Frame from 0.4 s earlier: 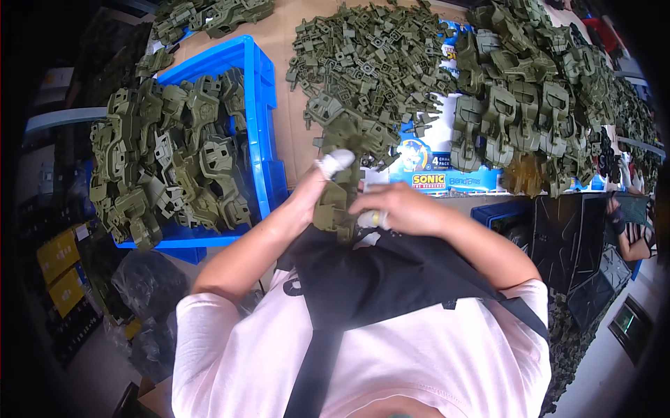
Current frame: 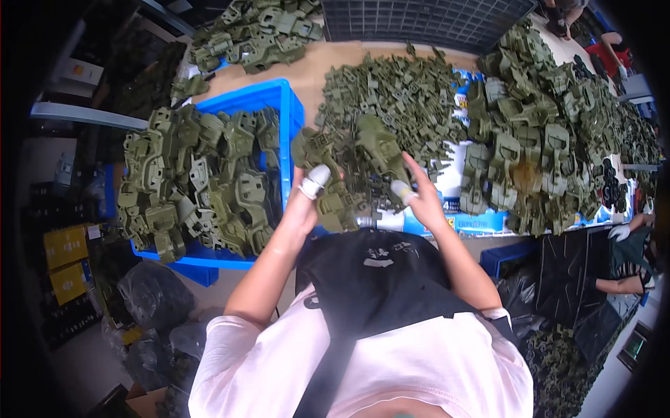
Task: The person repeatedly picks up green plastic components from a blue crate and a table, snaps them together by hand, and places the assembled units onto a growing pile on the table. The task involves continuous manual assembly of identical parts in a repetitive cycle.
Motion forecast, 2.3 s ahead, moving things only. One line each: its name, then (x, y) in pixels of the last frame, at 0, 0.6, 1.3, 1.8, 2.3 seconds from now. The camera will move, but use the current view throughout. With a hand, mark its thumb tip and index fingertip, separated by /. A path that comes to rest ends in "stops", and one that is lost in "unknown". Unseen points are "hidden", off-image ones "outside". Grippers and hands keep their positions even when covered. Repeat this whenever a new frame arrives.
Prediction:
green plastic toy vehicle body half: (322, 180) (344, 174) (378, 234) (392, 221) (391, 226)
green plastic toy vehicle body half: (383, 157) (358, 167) (385, 238) (392, 228) (395, 232)
left hand: (325, 171)/(318, 151) (348, 170)/(330, 143) (372, 243)/(405, 210) (364, 242)/(375, 186) (373, 244)/(393, 205)
right hand: (393, 191)/(401, 155) (392, 210)/(390, 180) (410, 248)/(401, 216) (430, 244)/(438, 202) (396, 246)/(389, 189)

